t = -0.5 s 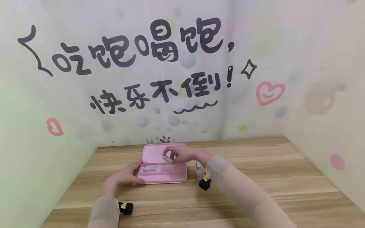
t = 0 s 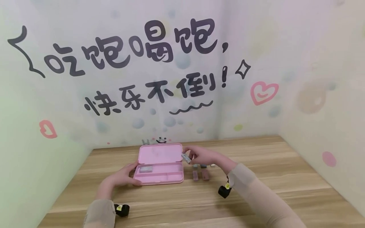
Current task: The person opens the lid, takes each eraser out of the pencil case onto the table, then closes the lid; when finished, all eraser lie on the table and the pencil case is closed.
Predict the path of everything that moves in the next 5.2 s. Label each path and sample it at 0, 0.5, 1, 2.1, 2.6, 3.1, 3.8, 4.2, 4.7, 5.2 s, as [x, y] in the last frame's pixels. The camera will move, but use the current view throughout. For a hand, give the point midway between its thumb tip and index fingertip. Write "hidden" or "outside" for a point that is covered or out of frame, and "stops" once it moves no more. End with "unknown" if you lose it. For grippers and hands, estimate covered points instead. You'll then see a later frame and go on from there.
gray-green eraser: [186, 158] [204, 163] [213, 168] [215, 173] stops
right hand: [185, 159] [204, 163] [213, 168] [215, 173] [215, 174] [215, 174] [199, 162] [174, 160] [155, 162] [148, 167]

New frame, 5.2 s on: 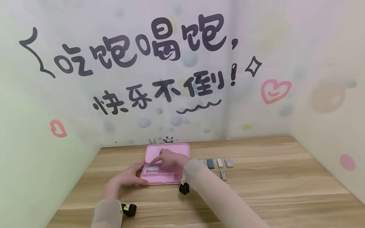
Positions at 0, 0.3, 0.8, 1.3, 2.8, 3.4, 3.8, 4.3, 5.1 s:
pale lavender eraser: [152, 169] [152, 169] [152, 169] [154, 169] [169, 157] [182, 156] [195, 158] [210, 162] [232, 168]
right hand: [154, 167] [152, 169] [153, 169] [153, 169] [169, 157] [181, 156] [194, 159] [209, 163] [231, 168]

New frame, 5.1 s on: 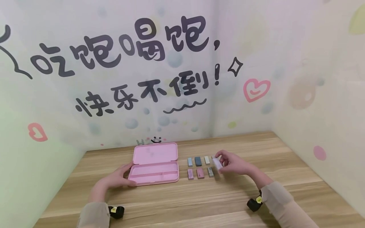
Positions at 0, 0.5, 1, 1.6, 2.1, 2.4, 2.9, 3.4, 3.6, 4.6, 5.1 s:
pale lavender eraser: [217, 164] [220, 166] [220, 170] stops
right hand: [217, 165] [219, 167] [219, 170] [219, 171] [219, 171] [219, 171] [211, 164] [186, 152] [181, 148] [174, 142] [172, 142]

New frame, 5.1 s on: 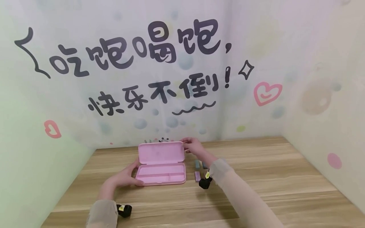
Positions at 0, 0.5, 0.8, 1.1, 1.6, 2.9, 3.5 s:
pink pencil case: [161, 165] [161, 167] [161, 171] stops
right hand: [180, 143] [180, 148] [178, 158] [178, 164] [178, 171] [178, 176] [178, 174]

